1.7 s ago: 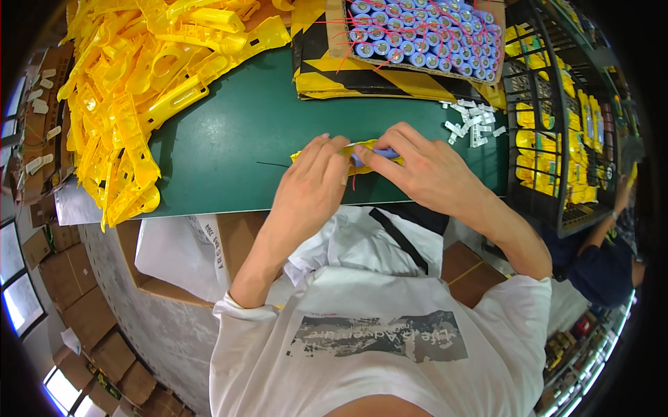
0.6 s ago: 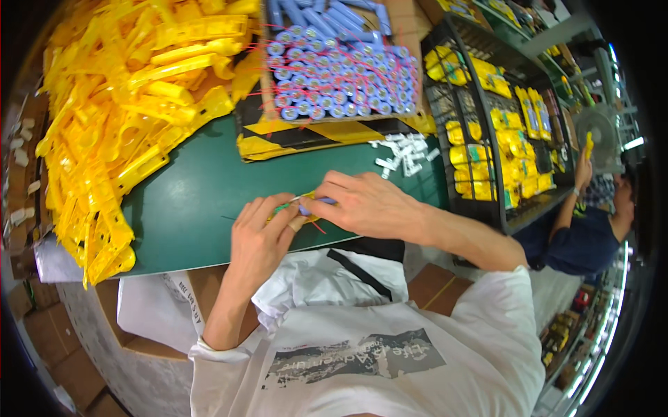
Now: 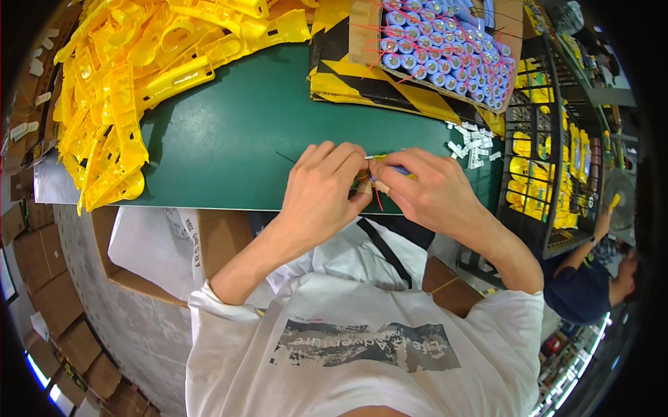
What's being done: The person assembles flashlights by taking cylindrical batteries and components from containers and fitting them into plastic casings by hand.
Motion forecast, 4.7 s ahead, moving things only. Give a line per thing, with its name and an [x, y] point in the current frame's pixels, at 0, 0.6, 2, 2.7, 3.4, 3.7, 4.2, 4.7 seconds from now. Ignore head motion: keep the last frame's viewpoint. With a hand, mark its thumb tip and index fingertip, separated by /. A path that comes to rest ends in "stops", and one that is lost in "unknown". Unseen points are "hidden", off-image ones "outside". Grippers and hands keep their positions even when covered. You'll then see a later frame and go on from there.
yellow plastic flashlight casing: [374, 172] [362, 180] [359, 167] [360, 169] [360, 167] [346, 170] [480, 198] [577, 146]
blue cylindrical battery with wires: [395, 171] [381, 173] [369, 168] [371, 169] [367, 166] [354, 166] [493, 204] [579, 151]
small white plastic clip: hidden hidden [390, 182] [404, 169] hidden hidden hidden hidden
left hand: [359, 181]/[360, 167] [367, 192]/[369, 170] [344, 181]/[344, 166] [349, 182]/[347, 167] [347, 180]/[346, 163] [334, 187]/[335, 165] [450, 209]/[499, 201] [369, 184]/[370, 164]
right hand: [388, 184]/[378, 169] [385, 188]/[381, 162] [400, 160]/[402, 156] [413, 170]/[411, 157] [400, 155]/[398, 141] [389, 166]/[381, 149] [481, 226]/[500, 185] [570, 154]/[578, 156]

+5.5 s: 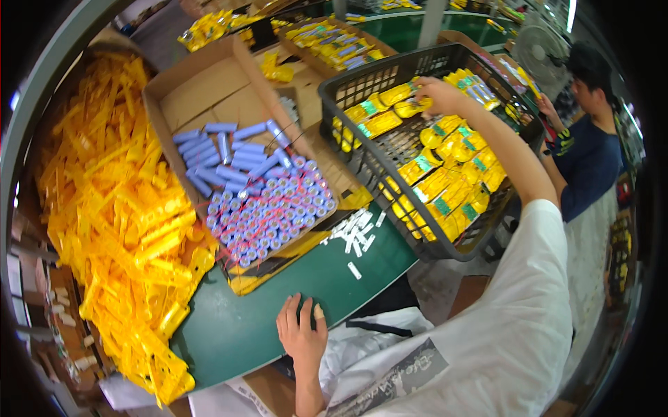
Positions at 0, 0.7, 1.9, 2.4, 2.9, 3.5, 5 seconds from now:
yellow plastic flashlight casing: [413, 106] [294, 297] [297, 292] [290, 291] [292, 296] [297, 292] [293, 296]
blue cylindrical battery with wires: hidden hidden hidden hidden [266, 164] [238, 148] [313, 286]
left hand: [316, 309]/[310, 301] [297, 325]/[278, 313] [307, 293]/[303, 288] [283, 298]/[280, 296] [284, 307]/[280, 308] stops
right hand: [427, 114]/[420, 100] [313, 312]/[288, 286] [329, 290]/[316, 276] [329, 290]/[317, 278] [282, 157]/[281, 146] [254, 165]/[249, 150] [320, 295]/[305, 279]

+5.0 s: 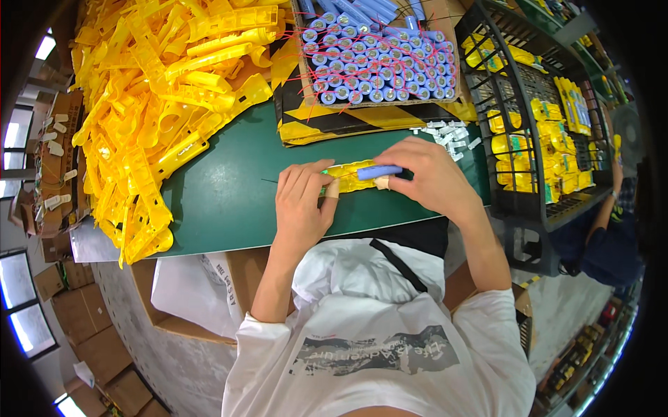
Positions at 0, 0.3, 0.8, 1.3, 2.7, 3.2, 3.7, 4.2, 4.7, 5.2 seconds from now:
yellow plastic flashlight casing: [339, 177] [338, 178] [337, 181] [332, 187] [340, 193] [342, 192] [353, 176] [353, 174] [350, 179] [351, 187]
blue cylindrical battery with wires: [379, 172] [366, 171] [360, 176] [351, 181] hidden hidden [360, 177] [360, 171] [357, 176] [357, 185]
small white plastic clip: [430, 178] [430, 178] [430, 178] [430, 178] [430, 178] [430, 178] [430, 178] [430, 178] [414, 216] hidden
left hand: [332, 183]/[326, 181] [332, 183]/[327, 181] [332, 183]/[330, 181] [338, 192]/[335, 177] [349, 200]/[340, 186] [347, 197]/[340, 186] [352, 194]/[345, 178] [340, 185]/[337, 177] [332, 189]/[333, 180] [333, 194]/[334, 185]
right hand: [382, 186]/[375, 160] [375, 183]/[369, 165] [365, 187]/[357, 169] [358, 189]/[348, 178] [358, 195]/[356, 188] [360, 191]/[362, 188] [375, 197]/[366, 178] [439, 195]/[446, 177] [419, 229]/[418, 221] [396, 176]/[387, 168]

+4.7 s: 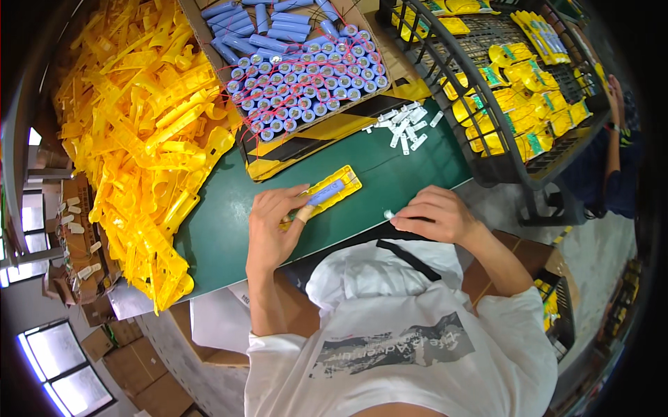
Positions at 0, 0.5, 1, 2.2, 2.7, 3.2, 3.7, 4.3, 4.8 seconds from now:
yellow plastic flashlight casing: [322, 196] [324, 204] [326, 200] [422, 142] [560, 33] hidden hidden hidden hidden
blue cylindrical battery with wires: [327, 192] [329, 200] [331, 196] [462, 145] [569, 42] hidden hidden hidden hidden
yellow plastic flashlight casing: [447, 26] [447, 26] [447, 26] [447, 26] [447, 26] [447, 26] [443, 29] [439, 32] outside
blue cylindrical battery with wires: hidden hidden hidden [294, 4] [294, 4] [294, 4] [288, 7] [451, 18] [560, 21]
left hand: [307, 210]/[305, 202] [310, 214]/[307, 207] [317, 215]/[310, 203] [432, 165]/[437, 94] [325, 214]/[311, 202] [326, 210]/[312, 197] [332, 209]/[321, 196] [328, 209]/[318, 197] [321, 225]/[310, 212]
right hand: [401, 224]/[396, 217] [362, 181]/[352, 175] [355, 184]/[353, 175] [482, 167]/[460, 119] [565, 48]/[570, 41] [567, 27]/[570, 21] [302, 10]/[300, 0] [454, 43]/[446, 22] [508, 58]/[511, 18]

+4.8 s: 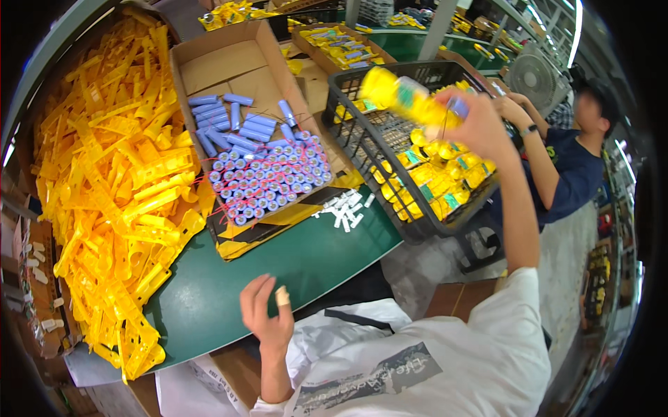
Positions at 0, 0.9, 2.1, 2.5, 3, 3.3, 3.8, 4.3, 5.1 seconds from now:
yellow plastic flashlight casing: [407, 98] [283, 274] [277, 265] [274, 267] [274, 267] [276, 267] [274, 269] [268, 270] [264, 275]
blue cylindrical battery with wires: [458, 107] [317, 262] [318, 244] [316, 247] [316, 243] [314, 231] [280, 248] [288, 259] [277, 266]
left hand: [287, 293]/[278, 282] [292, 277]/[287, 272] [274, 269]/[269, 271] [271, 272]/[266, 273] [271, 273]/[265, 276] [271, 274]/[265, 276] [271, 273]/[266, 275] [272, 275]/[266, 274] [266, 280]/[263, 272]
right hand: [423, 143]/[427, 110] [311, 278]/[299, 256] [311, 265]/[303, 246] [307, 265]/[301, 248] [306, 250]/[298, 238] [310, 219]/[293, 216] [292, 250]/[287, 232] [303, 262]/[296, 251] [288, 270]/[279, 262]

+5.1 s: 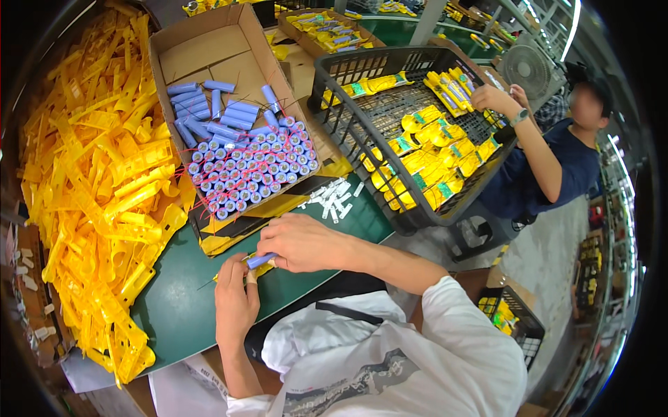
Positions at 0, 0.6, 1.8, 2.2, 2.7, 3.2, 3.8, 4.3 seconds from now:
yellow plastic flashlight casing: [248, 269] [254, 270] [243, 274] [248, 273] [239, 279] stops
left hand: [250, 274]/[247, 267] [254, 272]/[250, 268] [245, 271]/[237, 252] [243, 269]/[240, 262] [239, 272]/[236, 270] [248, 273]/[238, 261] [254, 276]/[245, 270] [248, 275]/[241, 267]
right hand: [274, 263]/[264, 255] [278, 266]/[262, 259] [253, 271]/[246, 265] [261, 269]/[252, 264] [259, 269]/[250, 263] [262, 265]/[247, 262] [265, 269]/[250, 269] [263, 267]/[251, 266]

